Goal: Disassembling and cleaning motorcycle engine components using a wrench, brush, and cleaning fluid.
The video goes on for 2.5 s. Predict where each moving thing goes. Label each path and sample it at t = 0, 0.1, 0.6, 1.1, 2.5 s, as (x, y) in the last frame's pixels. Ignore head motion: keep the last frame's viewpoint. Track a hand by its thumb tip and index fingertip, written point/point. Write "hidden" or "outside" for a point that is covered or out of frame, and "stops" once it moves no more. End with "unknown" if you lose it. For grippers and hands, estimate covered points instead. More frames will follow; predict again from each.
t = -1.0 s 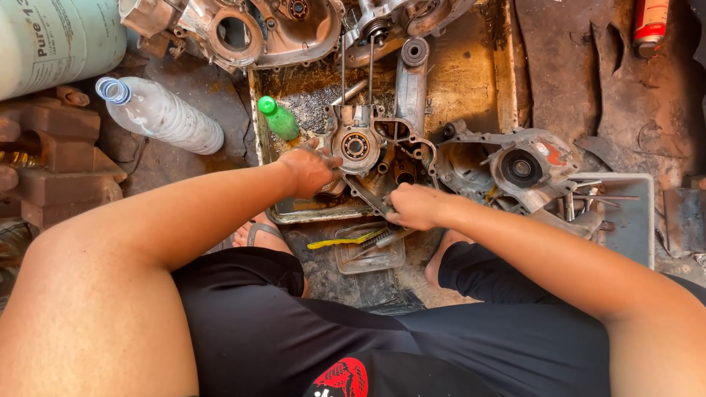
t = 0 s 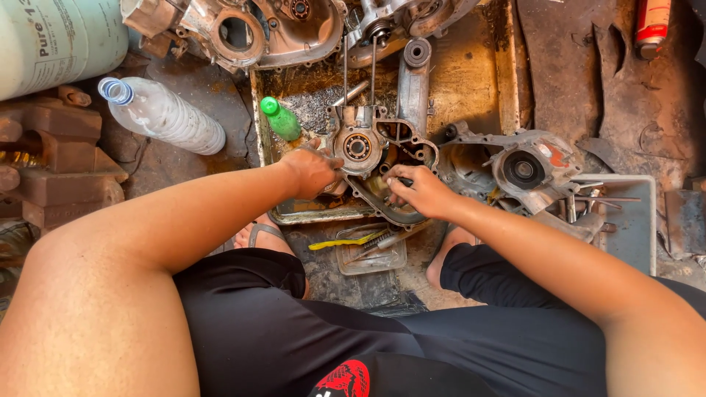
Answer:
small dark-handled cleaning brush: (402, 181) (400, 188) (393, 198) (389, 196) (380, 187)
right hand: (390, 181)/(386, 182) (391, 190)/(392, 193) (386, 196)/(392, 199) (382, 194)/(381, 196) (383, 200)/(384, 197)

